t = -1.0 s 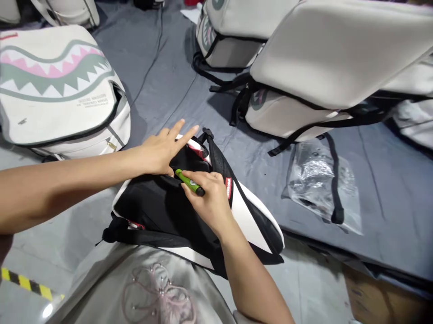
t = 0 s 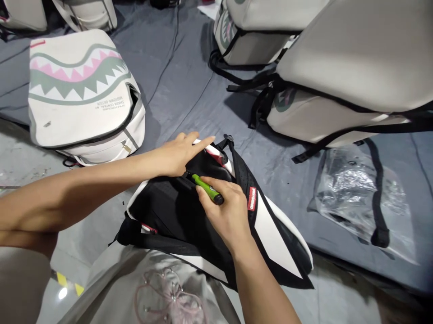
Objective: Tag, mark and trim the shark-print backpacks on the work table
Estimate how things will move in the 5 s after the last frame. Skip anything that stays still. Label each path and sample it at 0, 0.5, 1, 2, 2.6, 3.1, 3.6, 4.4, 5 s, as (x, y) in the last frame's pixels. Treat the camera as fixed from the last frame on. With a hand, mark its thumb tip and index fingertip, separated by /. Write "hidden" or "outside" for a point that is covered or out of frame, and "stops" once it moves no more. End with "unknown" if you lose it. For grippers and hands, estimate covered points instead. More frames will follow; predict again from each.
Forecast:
white shark-print backpack with black back: (206, 216) (202, 213) (200, 214) (198, 214) (197, 215) (199, 219) (199, 209) (210, 207) (207, 212)
green pen-shaped tool with black ends: (207, 189) (204, 189) (201, 188) (202, 189) (202, 188) (197, 190) (400, 261) (388, 256) (382, 253)
left hand: (181, 164)/(212, 138) (180, 163)/(212, 138) (179, 163)/(211, 138) (178, 163)/(210, 138) (177, 164)/(209, 138) (178, 163)/(208, 138) stops
right hand: (199, 186)/(196, 179) (198, 183)/(196, 179) (196, 186)/(190, 178) (196, 186)/(192, 177) (196, 187)/(192, 177) (194, 186)/(191, 176) (386, 251)/(371, 228) (364, 223)/(363, 211) (359, 224)/(346, 218)

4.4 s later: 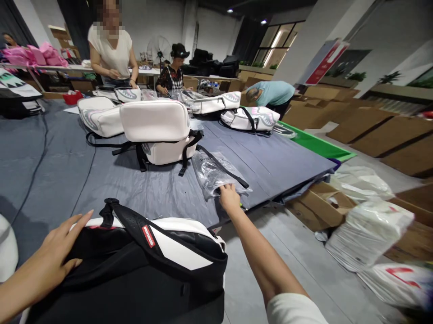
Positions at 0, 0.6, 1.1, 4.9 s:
white shark-print backpack with black back: (135, 270) (132, 280) (128, 295) (90, 103)
white shark-print backpack with black back: (7, 248) (7, 248) (7, 248) outside
green pen-shaped tool with black ends: (235, 203) (239, 201) (205, 202) hidden
left hand: (79, 248)/(91, 213) (78, 250)/(91, 211) (83, 255)/(94, 208) outside
right hand: (224, 191)/(220, 185) (223, 193)/(220, 193) (183, 206)/(187, 207) unknown

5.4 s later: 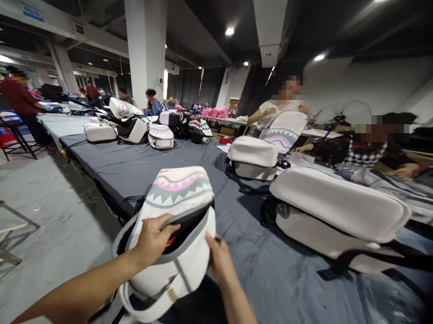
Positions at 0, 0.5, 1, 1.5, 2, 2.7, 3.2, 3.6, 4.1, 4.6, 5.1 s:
white shark-print backpack with black back: (173, 236) (214, 257) (193, 255) (202, 262) (215, 260) (214, 257) (210, 252) (214, 247) (217, 241) (209, 234) (205, 231)
green pen-shaped tool with black ends: (218, 241) (169, 254) (246, 243) (266, 293) (268, 295) (270, 297) (287, 317) (289, 302) (291, 300) (285, 293) (280, 287)
left hand: (177, 223)/(179, 227) (160, 303)/(158, 315) (177, 278)/(184, 259) (249, 268)/(247, 253) (183, 215)/(185, 209) (184, 198)/(179, 202) (138, 201)/(136, 198) (241, 259)/(251, 253) (246, 243)/(236, 225) (245, 269)/(241, 255) (245, 268)/(239, 256)
right hand: (207, 232)/(205, 232) (172, 253)/(172, 247) (233, 244)/(232, 241) (247, 276)/(254, 289) (252, 279)/(261, 295) (251, 280)/(260, 293) (274, 282)/(275, 283) (323, 315)/(278, 285) (281, 285)/(282, 280) (267, 269)/(264, 276) (260, 264)/(258, 272)

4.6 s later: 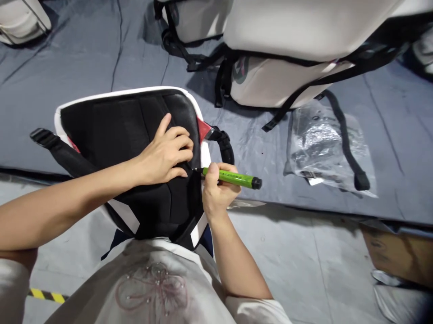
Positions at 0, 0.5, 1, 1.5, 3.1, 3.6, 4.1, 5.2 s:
white shark-print backpack with black back: (139, 162) (134, 160) (135, 161) (136, 159) (129, 229) (172, 239) (181, 219) (172, 212)
green pen-shaped tool with black ends: (230, 177) (224, 175) (222, 174) (223, 171) (223, 284) (210, 217) (197, 222) (190, 185)
right hand: (211, 164)/(210, 171) (203, 163)/(203, 171) (202, 163)/(202, 170) (202, 162)/(203, 169) (176, 254)/(179, 233) (191, 199)/(183, 190) (185, 202)/(176, 198) (178, 186)/(173, 176)

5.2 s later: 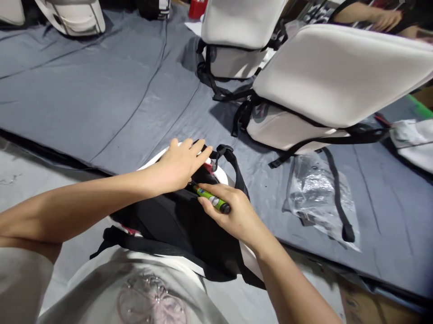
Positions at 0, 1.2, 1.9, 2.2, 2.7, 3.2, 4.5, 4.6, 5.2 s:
white shark-print backpack with black back: (186, 221) (181, 216) (180, 215) (179, 215) (189, 220) (198, 225) (208, 222) (208, 221) (205, 218)
green pen-shaped tool with black ends: (212, 199) (211, 197) (207, 198) (208, 198) (195, 198) (192, 197) (182, 191) (180, 191) (172, 184)
left hand: (190, 174)/(210, 147) (188, 171)/(209, 148) (188, 172)/(208, 148) (187, 172)/(208, 149) (168, 182)/(205, 141) (164, 172)/(203, 143) (156, 169)/(186, 136) (159, 169)/(186, 137) (156, 166)/(174, 130)
right hand: (201, 197)/(196, 187) (200, 196)/(192, 186) (198, 196)/(191, 186) (198, 196)/(192, 186) (187, 197)/(183, 184) (183, 194)/(181, 182) (174, 190)/(171, 178) (173, 191)/(169, 179) (164, 184)/(163, 177)

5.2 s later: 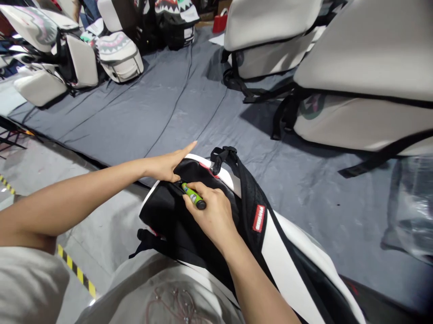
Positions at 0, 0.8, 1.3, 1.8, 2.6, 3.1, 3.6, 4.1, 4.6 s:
white shark-print backpack with black back: (233, 238) (224, 232) (229, 234) (226, 232) (226, 233) (226, 232) (213, 229) (212, 236) hidden
green pen-shaped tool with black ends: (194, 196) (192, 192) (192, 193) (191, 193) (192, 193) (194, 195) (190, 192) (189, 194) outside
right hand: (185, 196)/(184, 188) (182, 192)/(178, 183) (183, 192)/(179, 182) (183, 192)/(179, 181) (184, 193)/(180, 182) (186, 193)/(182, 182) (184, 193)/(179, 181) (179, 193)/(175, 183) outside/(428, 255)

